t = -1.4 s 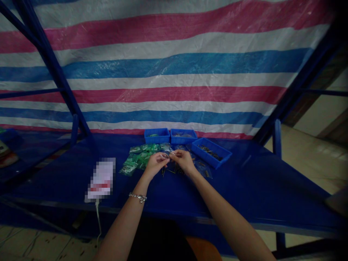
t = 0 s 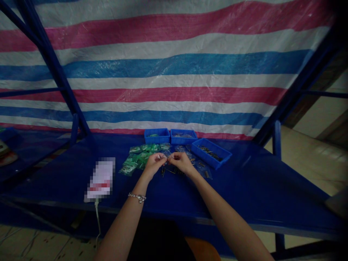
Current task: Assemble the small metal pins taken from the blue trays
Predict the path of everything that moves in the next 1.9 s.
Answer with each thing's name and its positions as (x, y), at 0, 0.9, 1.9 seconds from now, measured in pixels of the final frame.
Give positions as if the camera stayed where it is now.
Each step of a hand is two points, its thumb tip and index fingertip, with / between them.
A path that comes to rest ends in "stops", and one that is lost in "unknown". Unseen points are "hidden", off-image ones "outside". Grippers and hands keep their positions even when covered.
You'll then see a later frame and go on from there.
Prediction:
small clear plastic bag: (167, 158) (188, 144) hidden
right hand: (167, 160)/(169, 162) (189, 141)/(188, 140) (196, 142)/(192, 138)

